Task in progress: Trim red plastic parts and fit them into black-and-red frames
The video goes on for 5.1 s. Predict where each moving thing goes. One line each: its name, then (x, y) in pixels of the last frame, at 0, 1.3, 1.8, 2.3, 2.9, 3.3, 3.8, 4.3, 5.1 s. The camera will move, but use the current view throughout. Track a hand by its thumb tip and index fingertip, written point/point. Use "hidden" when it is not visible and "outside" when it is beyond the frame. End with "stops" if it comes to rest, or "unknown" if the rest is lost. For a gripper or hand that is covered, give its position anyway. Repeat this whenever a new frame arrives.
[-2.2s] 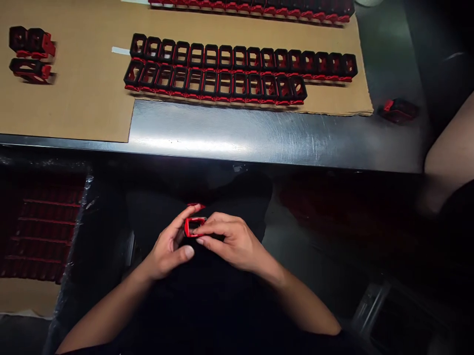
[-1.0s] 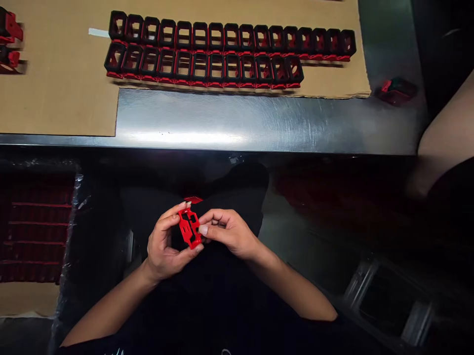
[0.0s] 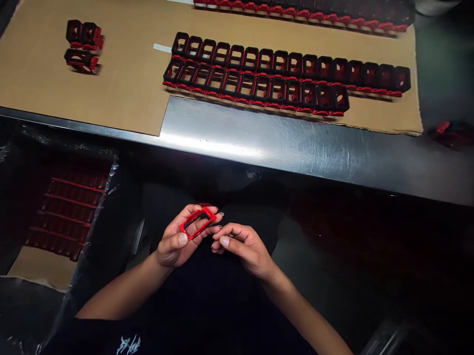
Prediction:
black-and-red plastic frame: (339, 100) (339, 100) (339, 100) (348, 98) (238, 210) (232, 232) (232, 229) (230, 231) (227, 228)
black-and-red plastic frame: (324, 98) (324, 98) (324, 98) (330, 95) (224, 202) (213, 226) (207, 235) (206, 236) (201, 232)
right hand: (219, 238)/(215, 239) (211, 209)/(215, 207) (232, 203)/(232, 204) (334, 108)/(338, 87) (239, 224)/(235, 216) (222, 257)/(241, 203) (218, 251)/(230, 206) (215, 254)/(226, 208) (230, 255)/(230, 211)

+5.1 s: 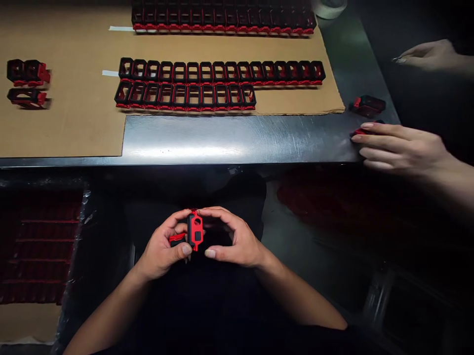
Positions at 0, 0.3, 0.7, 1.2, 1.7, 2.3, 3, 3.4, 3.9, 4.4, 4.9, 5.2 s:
black-and-red plastic frame: (196, 230) (196, 230) (196, 232) (198, 231) (194, 229) (197, 233) (198, 237) (105, 163) (26, 124) stops
black-and-red plastic frame: (178, 240) (179, 240) (178, 241) (180, 242) (181, 239) (185, 242) (187, 247) (88, 176) (155, 194) (203, 214) (206, 226) (206, 228)
left hand: (191, 246)/(192, 213) (194, 247)/(190, 212) (195, 248)/(189, 213) (195, 245)/(195, 213) (201, 243)/(190, 211) (198, 240)/(192, 210) (196, 248)/(201, 213) (110, 175)/(90, 145) (165, 182)/(158, 180) (197, 191)/(199, 193) (206, 244)/(206, 200) (206, 242)/(207, 202)
right hand: (204, 255)/(199, 213) (212, 233)/(202, 224) (211, 232)/(202, 225) (202, 238)/(199, 229) (199, 236)/(196, 239) (210, 225)/(204, 221) (203, 232)/(200, 226) (205, 221)/(202, 222) (198, 230)/(198, 226) (200, 232)/(209, 230) (203, 250)/(213, 237) (202, 250)/(211, 235)

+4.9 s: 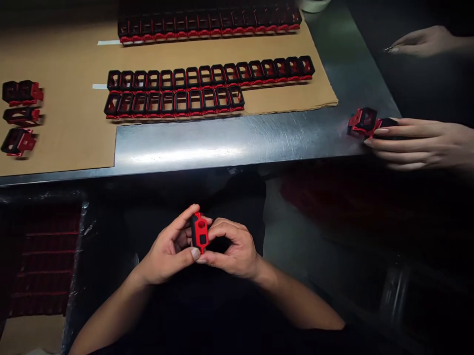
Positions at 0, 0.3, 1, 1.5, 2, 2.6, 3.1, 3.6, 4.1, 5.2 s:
black-and-red plastic frame: (200, 233) (201, 234) (200, 233) (197, 233) (197, 231) (195, 237) (198, 231) (197, 235) (197, 239) (199, 245)
left hand: (199, 252)/(198, 207) (199, 250)/(200, 209) (200, 249)/(198, 207) (204, 256)/(196, 207) (202, 253)/(194, 208) (197, 252)/(195, 210) (203, 244)/(198, 214) (200, 246)/(189, 209) (199, 248)/(193, 215) (204, 257)/(167, 219)
right hand: (196, 258)/(206, 244) (196, 258)/(205, 242) (204, 251)/(204, 235) (205, 230)/(201, 230) (203, 228)/(202, 230) (200, 237)/(199, 231) (200, 242)/(200, 242) (208, 234)/(200, 229) (204, 243)/(199, 237) (205, 237)/(197, 236)

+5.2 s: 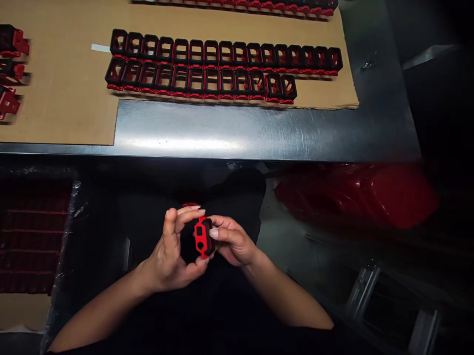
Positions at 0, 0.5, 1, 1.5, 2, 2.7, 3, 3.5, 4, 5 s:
black-and-red plastic frame: (202, 238) (199, 235) (195, 246) (197, 251) (198, 251) (198, 253) (200, 253) (198, 251) (195, 247) (201, 250)
left hand: (205, 250)/(174, 208) (199, 245)/(200, 209) (201, 254)/(191, 228) (205, 259)/(197, 229) (204, 258)/(198, 231) (205, 260)/(198, 230) (205, 257)/(199, 233) (205, 257)/(196, 229) (203, 259)/(189, 220) (210, 260)/(199, 226)
right hand: (209, 230)/(199, 227) (198, 225)/(200, 226) (198, 243)/(192, 244) (204, 245)/(195, 253) (206, 245)/(198, 254) (207, 249)/(195, 249) (205, 248)/(198, 252) (202, 244)/(200, 250) (203, 239)/(201, 253) (208, 239)/(201, 249)

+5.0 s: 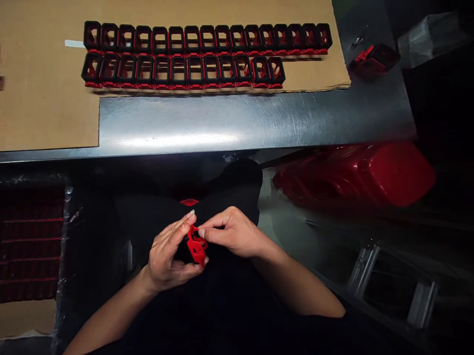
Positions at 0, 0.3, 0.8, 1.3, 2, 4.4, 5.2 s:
black-and-red plastic frame: (196, 246) (197, 247) (184, 244) (186, 281) (189, 228) hidden hidden
black-and-red plastic frame: (276, 71) (276, 71) (276, 71) (276, 71) (276, 71) (290, 66) (191, 208)
black-and-red plastic frame: (259, 71) (259, 71) (259, 71) (259, 71) (259, 71) (274, 65) (176, 211)
left hand: (206, 254)/(191, 222) (206, 253)/(194, 225) (196, 266)/(179, 218) (189, 319)/(175, 234) (196, 241)/(179, 205) unknown
right hand: (203, 234)/(197, 245) (201, 235)/(202, 247) (199, 239)/(188, 233) (199, 308)/(193, 283) (200, 226)/(188, 233) (266, 94)/(273, 67) (189, 244)/(177, 225)

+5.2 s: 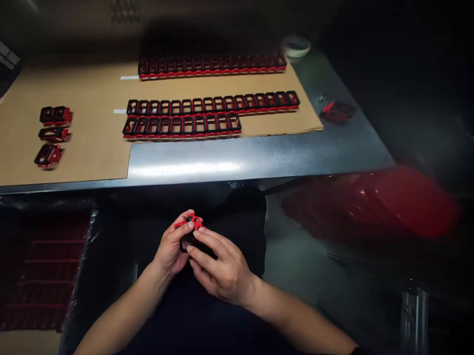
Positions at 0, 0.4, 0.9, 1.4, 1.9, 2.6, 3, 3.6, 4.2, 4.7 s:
black-and-red plastic frame: (197, 229) (194, 249) (195, 246) (196, 251) (200, 250) (195, 244) (194, 249) (196, 244) (198, 250) (194, 250)
black-and-red plastic frame: (184, 231) (178, 245) (179, 250) (181, 256) (186, 260) (180, 255) (180, 258) (184, 261) (181, 258) (183, 254)
left hand: (195, 221)/(193, 212) (190, 241)/(198, 230) (189, 243)/(197, 226) (195, 269)/(194, 226) (195, 264)/(203, 238) (195, 264)/(194, 229) (199, 263)/(191, 228) (195, 257)/(181, 241) (202, 269)/(181, 227) (197, 265)/(196, 229)
right hand: (194, 262)/(185, 242) (185, 278)/(186, 226) (185, 273)/(188, 226) (195, 272)/(194, 229) (207, 246)/(204, 252) (199, 268)/(198, 262) (204, 262)/(202, 259) (197, 258)/(194, 244) (205, 251)/(198, 243) (195, 245)/(198, 243)

